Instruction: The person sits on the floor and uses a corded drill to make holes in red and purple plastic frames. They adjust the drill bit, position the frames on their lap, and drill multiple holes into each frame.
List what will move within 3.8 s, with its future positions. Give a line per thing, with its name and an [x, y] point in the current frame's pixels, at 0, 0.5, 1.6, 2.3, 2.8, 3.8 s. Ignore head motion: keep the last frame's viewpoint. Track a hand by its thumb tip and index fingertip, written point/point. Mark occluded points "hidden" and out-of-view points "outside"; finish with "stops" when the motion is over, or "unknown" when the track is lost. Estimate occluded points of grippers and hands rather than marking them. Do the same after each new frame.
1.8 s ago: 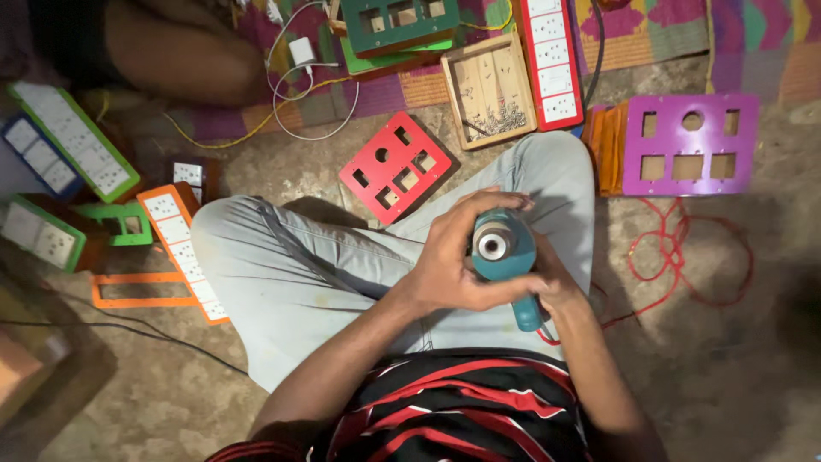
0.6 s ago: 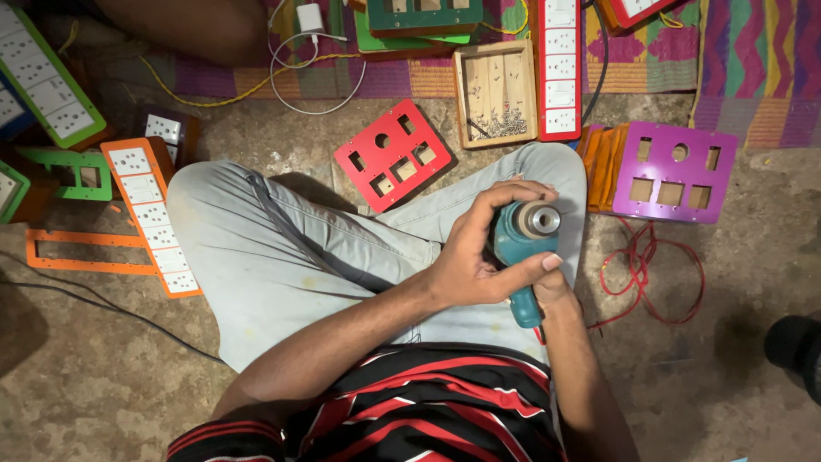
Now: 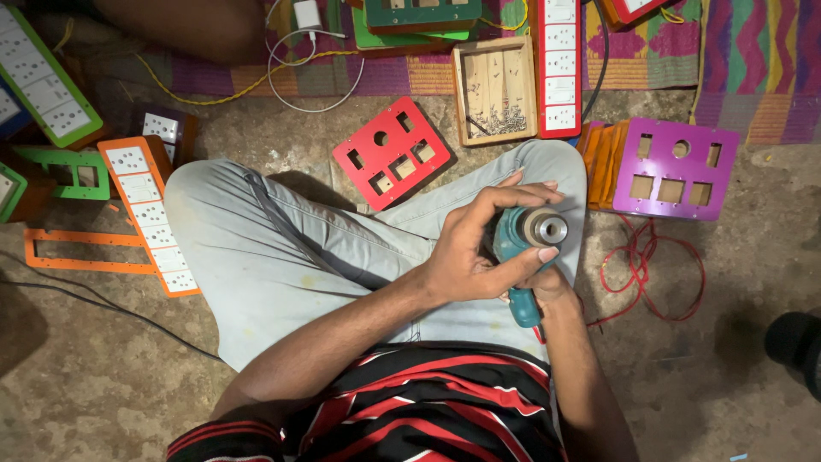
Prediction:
teal corded drill: [521, 244] [521, 245] [521, 272] [514, 264] [505, 269] [485, 257]
small metal drill bit: [478, 124] [478, 124] [478, 124] [478, 124] [478, 124] [488, 96]
left hand: [545, 256]/[537, 204] [547, 257]/[539, 205] [514, 220]/[537, 223] [537, 275]/[544, 222] [545, 271]/[515, 244] [522, 253]/[495, 230]
right hand: [523, 281]/[512, 211] [520, 281]/[510, 221] [515, 291]/[493, 252] [517, 280]/[494, 244] [549, 221]/[513, 220] [501, 93]/[498, 96]

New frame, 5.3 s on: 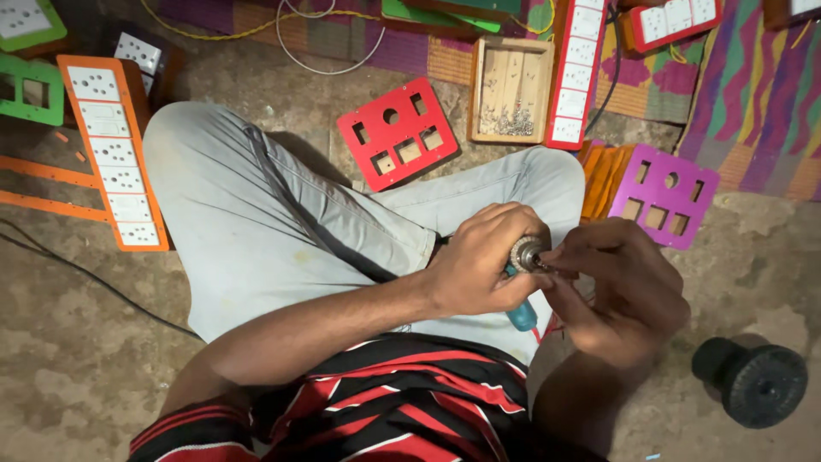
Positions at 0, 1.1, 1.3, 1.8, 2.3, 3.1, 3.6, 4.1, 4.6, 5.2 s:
teal corded drill: [520, 267] [525, 264] [526, 266] [528, 283] [526, 275] [530, 276] [532, 275] [531, 276] [518, 275] [520, 282]
small metal drill bit: [541, 263] [570, 253] [576, 257] [572, 288] [567, 276] [576, 279] [582, 275] [581, 277] [558, 272] [559, 285]
left hand: [544, 280]/[535, 243] [553, 263]/[542, 240] [555, 269]/[544, 243] [549, 280]/[548, 263] [549, 276]/[547, 251] [552, 278]/[551, 254] [560, 278]/[553, 254] [563, 275]/[552, 253] [567, 266]/[537, 265] [563, 263]/[532, 269]
right hand: [538, 281]/[559, 247] [513, 282]/[525, 259] [517, 284]/[525, 264] [516, 290]/[519, 275] [512, 291]/[515, 283] [514, 288]/[517, 281] [513, 288]/[518, 282] [515, 291]/[521, 284] [513, 288]/[515, 274] [546, 262]/[514, 276]

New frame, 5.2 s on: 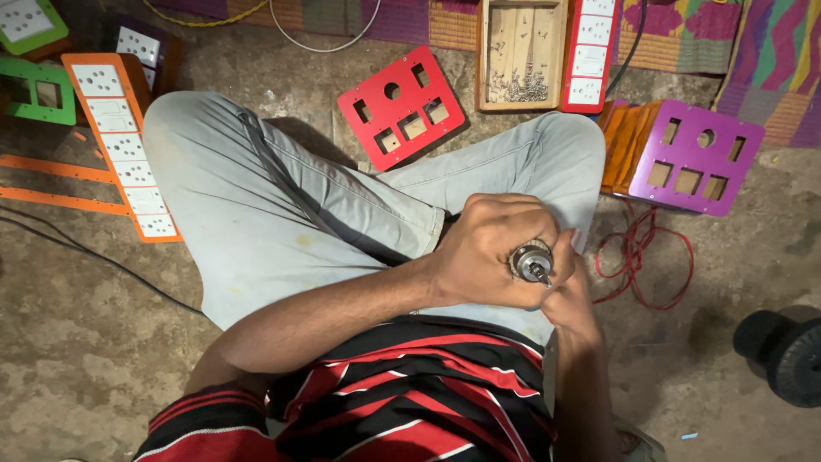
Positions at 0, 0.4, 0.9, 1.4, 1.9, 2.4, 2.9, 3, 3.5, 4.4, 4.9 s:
teal corded drill: [530, 264] [533, 270] [526, 254] [541, 234] [539, 236] [541, 250] [562, 198] [573, 194] [535, 211] [511, 185] [510, 181]
small metal drill bit: [543, 276] [547, 284] [531, 258] [587, 216] [596, 230] [591, 240] [483, 144] [500, 136] [448, 157] [434, 142] [433, 142]
left hand: [567, 245]/[534, 253] [567, 251]/[537, 256] [561, 240]/[538, 232] [585, 304]/[562, 178] [579, 256]/[578, 196] [579, 252]/[594, 209] [521, 163]/[527, 127] [515, 160]/[521, 119] [493, 148]/[508, 165] [469, 136]/[475, 145] [475, 125]/[485, 135]
right hand: [562, 240]/[528, 256] [534, 252]/[528, 257] [524, 259]/[523, 245] [507, 256]/[520, 222] [502, 252]/[515, 209] [501, 266]/[504, 226] [606, 250]/[567, 213] [635, 263]/[583, 217] [527, 248]/[549, 215] [509, 211]/[534, 189] [502, 207]/[524, 179]

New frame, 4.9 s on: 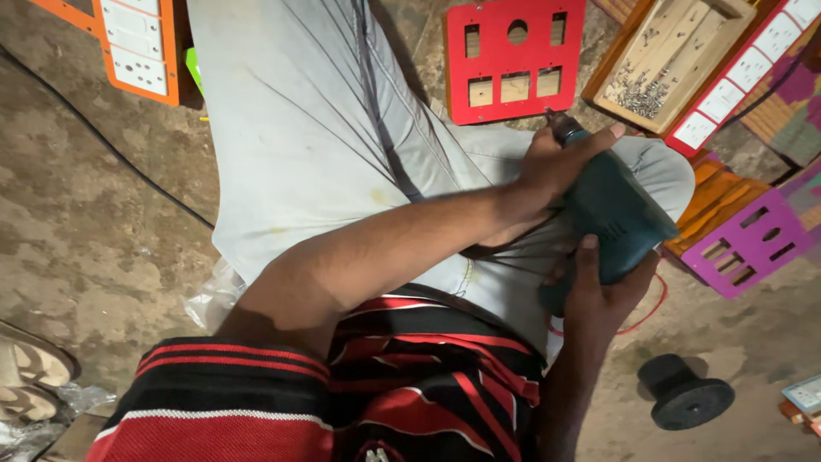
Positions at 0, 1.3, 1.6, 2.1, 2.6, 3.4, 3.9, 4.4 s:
teal corded drill: [612, 213] [638, 189] [646, 177] [653, 172] [669, 163] [684, 235] [660, 247] [665, 243]
small metal drill bit: [549, 113] [545, 107] [544, 105] hidden hidden [642, 110] [671, 124] [666, 120]
red plastic frame on wooden box: [514, 58] [514, 58] [514, 58] [514, 58] [514, 58] [514, 58] [529, 52] [527, 45]
left hand: [617, 128]/[602, 137] [604, 113]/[606, 154] [602, 104]/[610, 133] [609, 105]/[610, 138] [616, 92]/[629, 142] [674, 186]/[656, 208] [539, 108]/[557, 85] [531, 101]/[565, 76]
right hand: [589, 237]/[637, 225] [601, 223]/[638, 218] [619, 213]/[675, 203] [621, 201]/[671, 176] [644, 194]/[677, 178] [668, 277]/[673, 249] [658, 287]/[645, 257] [658, 288]/[644, 261]

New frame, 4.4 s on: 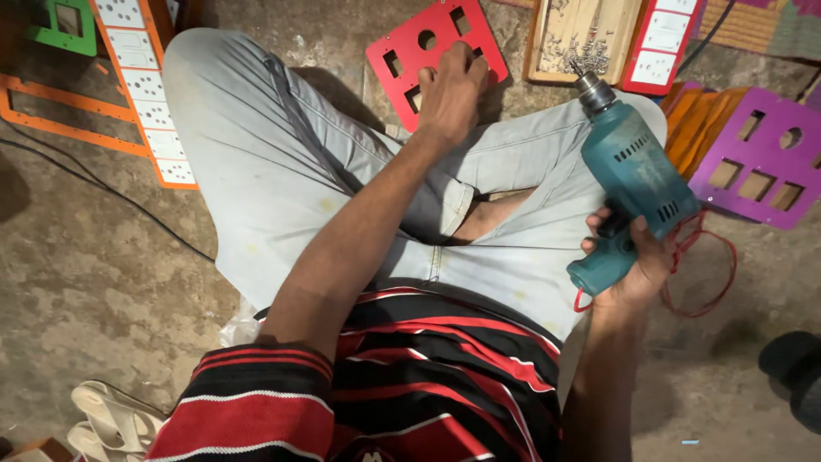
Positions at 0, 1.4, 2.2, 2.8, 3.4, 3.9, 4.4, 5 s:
teal corded drill: [634, 176] [560, 150] [537, 143] [537, 142] [528, 138] [528, 140] [544, 140] [604, 160]
small metal drill bit: [576, 67] [475, 98] [461, 97] [461, 98] [454, 98] [452, 102] [461, 98] [535, 70]
left hand: [467, 100]/[484, 69] [457, 110]/[436, 22] [459, 109]/[434, 23] [459, 101]/[440, 33] [459, 103]/[444, 41] [461, 108]/[445, 40] [461, 107]/[445, 40] [468, 111]/[481, 86]
right hand: [643, 221]/[625, 201] [561, 182]/[570, 162] [534, 178]/[549, 156] [533, 179]/[550, 156] [527, 174]/[545, 155] [521, 173]/[540, 155] [546, 177]/[560, 158] [609, 201]/[605, 181]

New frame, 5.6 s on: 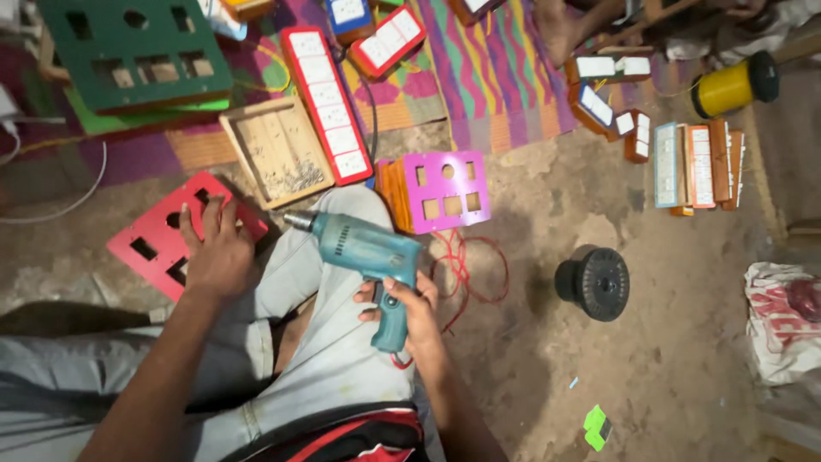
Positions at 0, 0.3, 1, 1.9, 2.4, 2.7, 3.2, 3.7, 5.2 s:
teal corded drill: [367, 254] [364, 256] [367, 258] [361, 258] [329, 280] [290, 294] [275, 310] [271, 300] [248, 298]
small metal drill bit: [278, 216] [272, 218] [281, 220] [243, 256] [220, 277] [196, 302] [191, 312] [189, 305] [173, 319]
red plastic frame on wooden box: [182, 235] [180, 242] [176, 252] [160, 249] [199, 239] [193, 241] [195, 244] [185, 247] [185, 245]
left hand: [245, 257]/[240, 234] [248, 251]/[245, 234] [236, 265]/[241, 246] [218, 247]/[203, 226] [202, 297]/[182, 287] [202, 302]/[190, 292] [203, 302]/[188, 291] [198, 306]/[189, 295] [202, 301]/[188, 289]
right hand: [389, 285]/[381, 273] [384, 284]/[374, 272] [392, 287]/[377, 277] [386, 290]/[370, 281] [347, 307]/[343, 282] [309, 323]/[307, 296] [300, 344]/[301, 292] [299, 328]/[289, 285] [272, 323]/[260, 287]

